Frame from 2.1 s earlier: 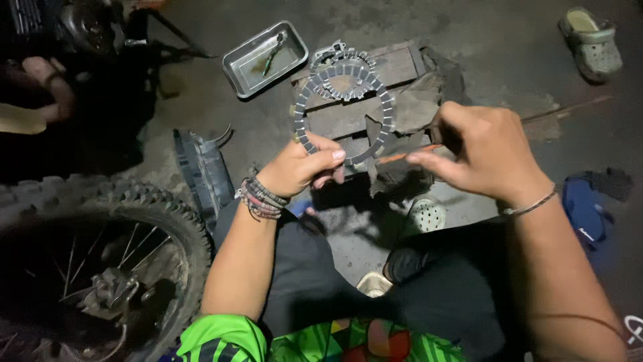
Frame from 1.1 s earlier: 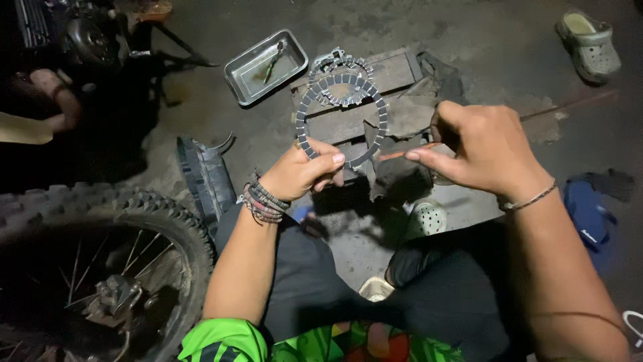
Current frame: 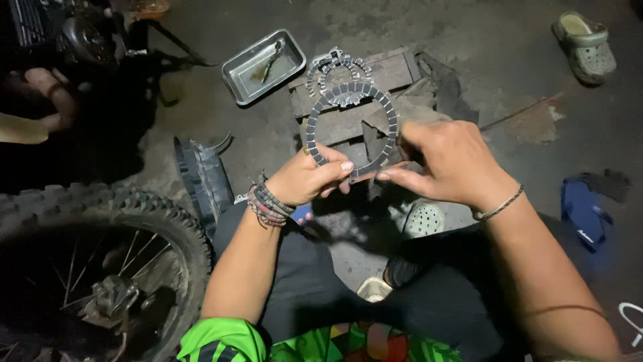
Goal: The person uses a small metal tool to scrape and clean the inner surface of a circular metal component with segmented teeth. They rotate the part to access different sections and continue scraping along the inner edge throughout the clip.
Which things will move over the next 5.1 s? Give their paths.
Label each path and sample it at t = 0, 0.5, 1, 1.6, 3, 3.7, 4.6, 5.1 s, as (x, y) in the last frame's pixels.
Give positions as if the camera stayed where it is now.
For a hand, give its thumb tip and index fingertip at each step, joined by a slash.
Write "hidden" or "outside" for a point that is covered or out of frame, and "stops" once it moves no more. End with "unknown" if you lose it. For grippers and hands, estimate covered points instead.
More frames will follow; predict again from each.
toothed clutch plate ring: (352, 130) (341, 123) (349, 127) (346, 124) (350, 129) (343, 124) (343, 124) (350, 127)
thin metal hacksaw blade: (456, 138) (479, 134) (468, 136) (492, 132) (466, 136) (481, 134) (495, 129) (466, 138)
left hand: (354, 165)/(351, 187) (342, 159)/(339, 187) (351, 164)/(345, 191) (348, 161)/(343, 189) (351, 167)/(342, 195) (346, 160)/(340, 187) (345, 159)/(338, 188) (351, 164)/(345, 190)
right hand: (385, 177)/(412, 158) (398, 169)/(436, 152) (384, 175)/(422, 155) (410, 161)/(451, 147) (387, 177)/(426, 157) (397, 170)/(437, 151) (413, 161)/(449, 147) (389, 173)/(427, 157)

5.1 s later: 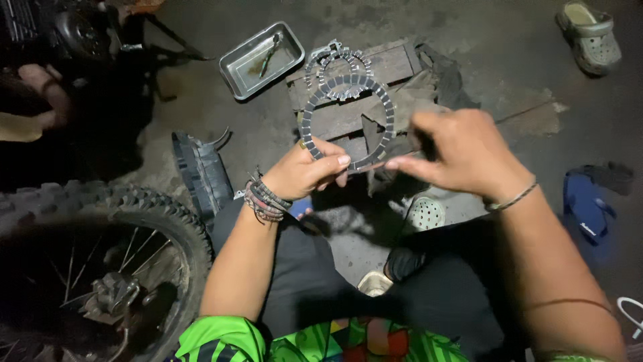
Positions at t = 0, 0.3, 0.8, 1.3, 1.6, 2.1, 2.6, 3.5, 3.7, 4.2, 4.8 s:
toothed clutch plate ring: (348, 122) (343, 118) (343, 118) (343, 118) (333, 110) (316, 94) (314, 93) (312, 94) (313, 95) (310, 96) (304, 92)
thin metal hacksaw blade: (466, 132) (492, 122) (478, 124) (467, 127) (491, 125) (451, 133) (438, 142) (435, 149) (437, 148) (431, 152) (429, 135)
left hand: (350, 159)/(343, 186) (347, 155)/(339, 182) (346, 156)/(341, 182) (346, 155)/(341, 182) (338, 148)/(338, 173) (339, 130)/(340, 155) (338, 130)/(346, 152) (340, 129)/(343, 150) (341, 128)/(345, 153) (336, 128)/(347, 152) (331, 126)/(337, 148)
right hand: (388, 168)/(427, 151) (404, 153)/(439, 139) (392, 162)/(428, 145) (387, 166)/(424, 146) (410, 143)/(447, 133) (411, 110)/(414, 129) (401, 120)/(412, 147) (390, 126)/(406, 151) (393, 125)/(409, 154) (388, 129)/(407, 151) (406, 113)/(413, 142)

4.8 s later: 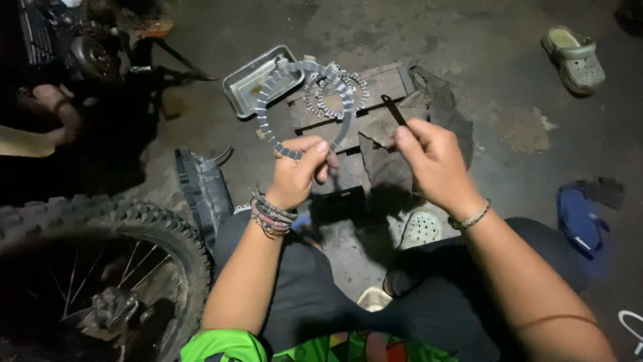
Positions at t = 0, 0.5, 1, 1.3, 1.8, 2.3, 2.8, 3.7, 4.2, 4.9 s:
toothed clutch plate ring: (304, 111) (349, 114) (306, 109) (293, 109) (303, 114) (315, 116) (319, 118) (280, 110) (290, 113) (315, 119)
thin metal hacksaw blade: (422, 151) (407, 158) (394, 166) (388, 168) (395, 173) (396, 173) (394, 171) (399, 171) (394, 170) (393, 167)
left hand: (329, 142)/(336, 163) (352, 154)/(361, 160) (323, 133)/(338, 154) (314, 131)/(335, 151) (327, 137)/(344, 155) (338, 141)/(351, 160) (341, 142)/(351, 165) (310, 133)/(329, 151) (317, 137)/(333, 161) (339, 140)/(349, 169)
right hand: (399, 130)/(407, 157) (380, 130)/(373, 142) (384, 150)/(369, 154) (362, 159)/(356, 149) (362, 159)/(360, 158) (365, 158)/(364, 159) (363, 157)/(363, 160) (375, 165)/(357, 143) (366, 163)/(362, 153) (368, 160)/(364, 155)

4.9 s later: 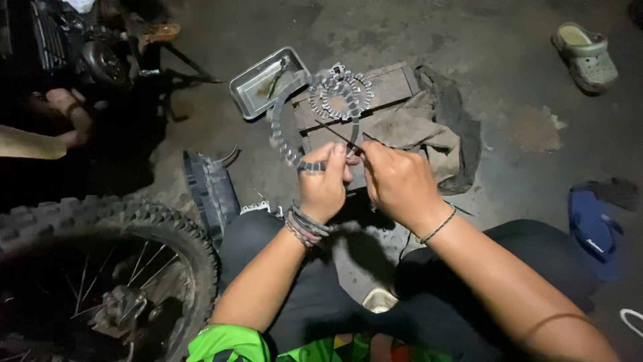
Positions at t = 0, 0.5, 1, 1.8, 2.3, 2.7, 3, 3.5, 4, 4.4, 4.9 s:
toothed clutch plate ring: (315, 122) (267, 111) (294, 118) (306, 120) (311, 121) (305, 118) (271, 110) (282, 117) (287, 115) (318, 120) (258, 109)
thin metal hacksaw blade: (394, 168) (404, 168) (401, 173) (396, 170) (396, 171) (404, 174) (433, 178) (394, 176) (399, 173) (391, 165) (418, 176)
left hand: (340, 142)/(350, 171) (296, 134)/(315, 150) (324, 141)/(336, 167) (333, 139)/(342, 169) (334, 139)/(351, 159) (330, 137)/(344, 159) (301, 128)/(322, 146) (310, 133)/(324, 160) (313, 135)/(323, 167) (341, 142)/(346, 173) (289, 129)/(310, 150)
right hand: (369, 161)/(365, 156) (374, 158)/(371, 152) (371, 161)/(362, 150) (367, 155)/(361, 148) (374, 160)/(362, 146) (379, 162)/(369, 151) (393, 161)/(384, 152) (367, 163)/(358, 155) (371, 165)/(363, 159) (367, 159)/(359, 153) (385, 165)/(374, 160)

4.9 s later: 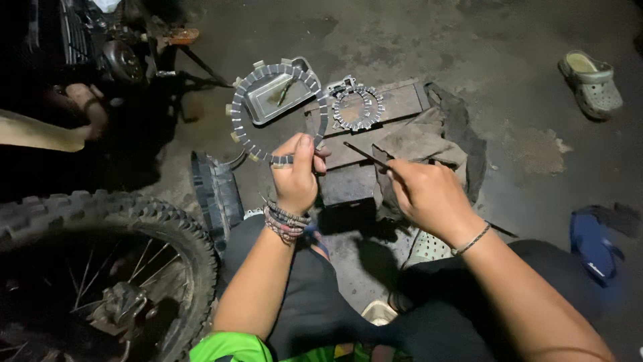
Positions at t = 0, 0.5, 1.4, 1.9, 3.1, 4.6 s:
toothed clutch plate ring: (279, 114) (297, 119) (305, 123) (295, 122) stops
thin metal hacksaw blade: (430, 190) (413, 185) (408, 184) (422, 185) stops
left hand: (307, 136)/(325, 157) (325, 143)/(341, 162) (333, 148)/(343, 170) (323, 143)/(337, 167) (323, 143)/(335, 167) (321, 141)/(334, 161)
right hand: (398, 177)/(387, 171) (383, 176)/(376, 169) (382, 175)/(374, 167) (391, 174)/(380, 161) stops

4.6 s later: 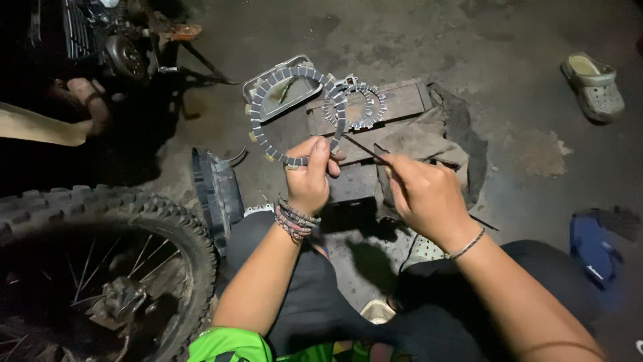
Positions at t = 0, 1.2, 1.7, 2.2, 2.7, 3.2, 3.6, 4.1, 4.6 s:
toothed clutch plate ring: (297, 116) (325, 122) (281, 110) (300, 116) (319, 120) (299, 114) (293, 113) (316, 121) (318, 123)
thin metal hacksaw blade: (420, 182) (412, 181) (431, 183) (413, 182) (413, 183) (436, 186) (419, 181) (418, 186) (420, 180)
left hand: (324, 140)/(336, 160) (350, 147)/(357, 175) (306, 131)/(323, 148) (326, 142)/(339, 163) (344, 144)/(348, 173) (324, 137)/(337, 158) (317, 138)/(332, 154) (340, 145)/(347, 167) (343, 143)/(352, 172)
right hand: (390, 171)/(383, 163) (382, 172)/(375, 164) (402, 180)/(397, 174) (384, 172)/(377, 163) (383, 174)/(376, 165) (399, 179)/(398, 177) (389, 170)/(382, 166) (387, 175)/(380, 166) (386, 163)/(377, 155)

